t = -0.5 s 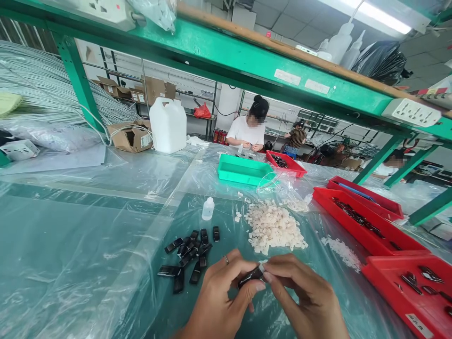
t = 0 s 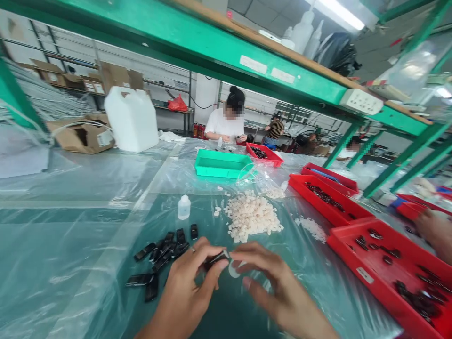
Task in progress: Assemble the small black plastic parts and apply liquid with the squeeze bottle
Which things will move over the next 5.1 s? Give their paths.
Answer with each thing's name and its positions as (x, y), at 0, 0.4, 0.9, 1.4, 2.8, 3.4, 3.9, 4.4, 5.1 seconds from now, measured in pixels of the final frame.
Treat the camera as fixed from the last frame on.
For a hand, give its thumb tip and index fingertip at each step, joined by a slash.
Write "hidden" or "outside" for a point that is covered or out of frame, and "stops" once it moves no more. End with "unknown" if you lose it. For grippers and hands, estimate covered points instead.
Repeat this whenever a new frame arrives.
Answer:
black plastic shell: (216, 260) (222, 261) (218, 257) (226, 263) (236, 286) (233, 287) (249, 288) (328, 199) hidden
left hand: (225, 258)/(231, 263) (229, 260)/(235, 247) (226, 254)/(232, 250) (232, 264)/(241, 258) (248, 285)/(246, 293) (240, 284)/(243, 299) unknown
right hand: (253, 265)/(242, 255) (298, 222)/(299, 218) (297, 227)/(297, 222) (282, 233)/(284, 237) (253, 296)/(250, 291) (244, 289)/(244, 288) (262, 291)/(262, 274) (321, 185)/(317, 184) (250, 271)/(239, 251)

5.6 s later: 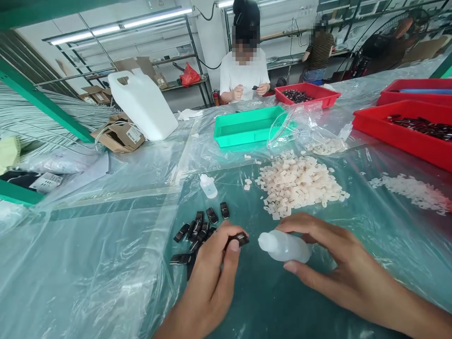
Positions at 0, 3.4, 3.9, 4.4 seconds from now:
black plastic shell: (239, 239) (262, 254) (258, 253) (249, 252)
translucent squeeze bottle: (286, 247) hidden (336, 259) (329, 251)
left hand: (235, 238)/(248, 244) (251, 254)/(268, 244) (249, 255)/(263, 244) (254, 246)/(266, 252)

